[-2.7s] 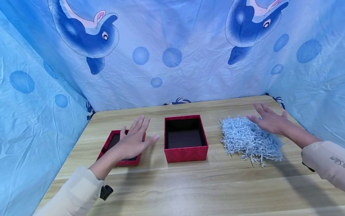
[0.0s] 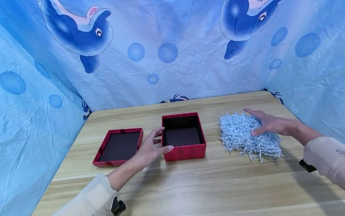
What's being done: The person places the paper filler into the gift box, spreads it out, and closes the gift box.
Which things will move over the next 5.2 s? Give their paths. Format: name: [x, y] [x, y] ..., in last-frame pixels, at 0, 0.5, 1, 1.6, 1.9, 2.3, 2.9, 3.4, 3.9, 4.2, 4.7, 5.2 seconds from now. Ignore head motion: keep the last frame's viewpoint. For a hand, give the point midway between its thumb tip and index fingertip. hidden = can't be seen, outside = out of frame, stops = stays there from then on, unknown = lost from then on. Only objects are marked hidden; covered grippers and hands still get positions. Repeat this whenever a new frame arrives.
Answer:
light blue shredded paper filler: [249, 136] [247, 137] [245, 138] [244, 137] [244, 134] [245, 130] [246, 122] [243, 117] [237, 112] [229, 112] [216, 111] [205, 113]
right hand: [247, 121] [241, 130] [241, 133] [247, 128] [248, 124] [249, 121] [252, 112] [250, 106] [243, 100] [232, 100] [219, 99] [208, 100]

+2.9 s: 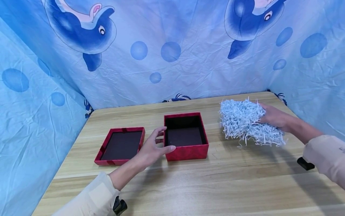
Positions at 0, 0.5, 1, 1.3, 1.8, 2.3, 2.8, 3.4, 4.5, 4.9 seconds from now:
light blue shredded paper filler: [249, 122] [246, 117] [240, 111] [232, 112] [219, 111] [208, 112] [199, 115] [188, 121] [182, 126] [180, 128]
right hand: [255, 112] [253, 106] [247, 100] [235, 100] [222, 99] [211, 100] [201, 103] [188, 109] [179, 117] [178, 121]

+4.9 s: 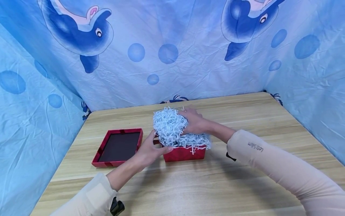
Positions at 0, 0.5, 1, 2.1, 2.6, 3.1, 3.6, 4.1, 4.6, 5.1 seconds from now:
right hand: [176, 123] [176, 124] [168, 120] [166, 134] [171, 125] [167, 132] [165, 135] [164, 136] [169, 130] [178, 132]

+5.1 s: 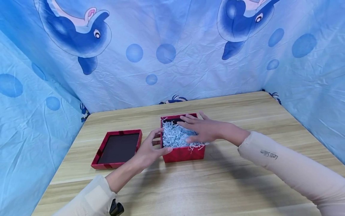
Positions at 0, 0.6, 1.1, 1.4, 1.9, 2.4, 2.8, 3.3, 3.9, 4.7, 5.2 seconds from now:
right hand: [179, 133] [177, 138] [174, 142] [172, 139] [167, 133] [166, 139] [167, 141] [171, 135] [178, 137] [174, 143] [178, 132]

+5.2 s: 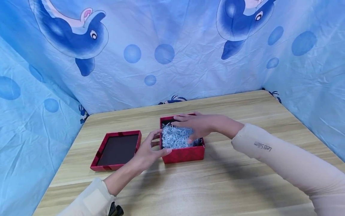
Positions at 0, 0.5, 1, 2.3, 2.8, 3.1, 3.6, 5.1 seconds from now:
left hand: [163, 140] [163, 140] [163, 139] [162, 140] [162, 140] [162, 139] [157, 137] [102, 128]
right hand: [177, 134] [186, 133] [188, 135] unknown

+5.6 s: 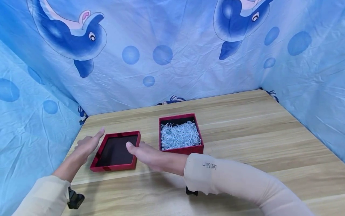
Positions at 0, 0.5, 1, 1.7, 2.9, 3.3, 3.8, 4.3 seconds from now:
red gift box lid: [116, 151] [116, 151] [117, 151] [117, 151] [117, 148] [118, 143] [121, 130] [135, 123]
left hand: [90, 134] [95, 137] [99, 139] [102, 139] [101, 137] [100, 132] [103, 121] [114, 114]
right hand: [129, 145] [134, 140] [134, 140] [129, 144] [128, 141] [127, 136] [128, 119] [146, 110]

